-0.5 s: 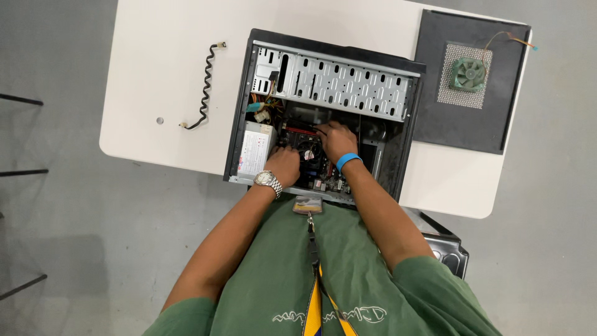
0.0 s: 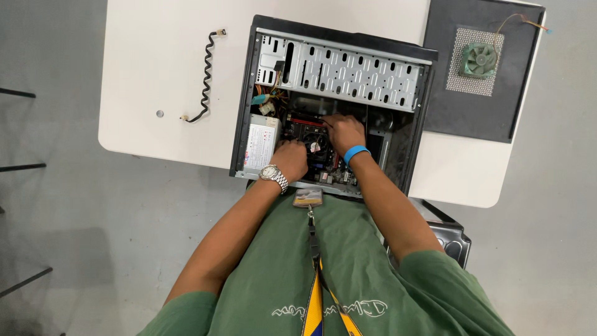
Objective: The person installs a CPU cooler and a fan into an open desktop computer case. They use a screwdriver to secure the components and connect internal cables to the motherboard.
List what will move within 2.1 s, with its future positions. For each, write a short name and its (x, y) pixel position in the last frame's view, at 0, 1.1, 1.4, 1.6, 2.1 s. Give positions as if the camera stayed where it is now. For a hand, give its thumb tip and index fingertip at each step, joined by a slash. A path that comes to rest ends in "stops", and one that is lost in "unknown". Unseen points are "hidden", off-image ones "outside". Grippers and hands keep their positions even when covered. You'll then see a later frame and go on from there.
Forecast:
right hand: (322, 124)/(327, 124) (328, 127)/(323, 122) (330, 130)/(322, 121) (354, 128)/(356, 116) (341, 127)/(339, 123)

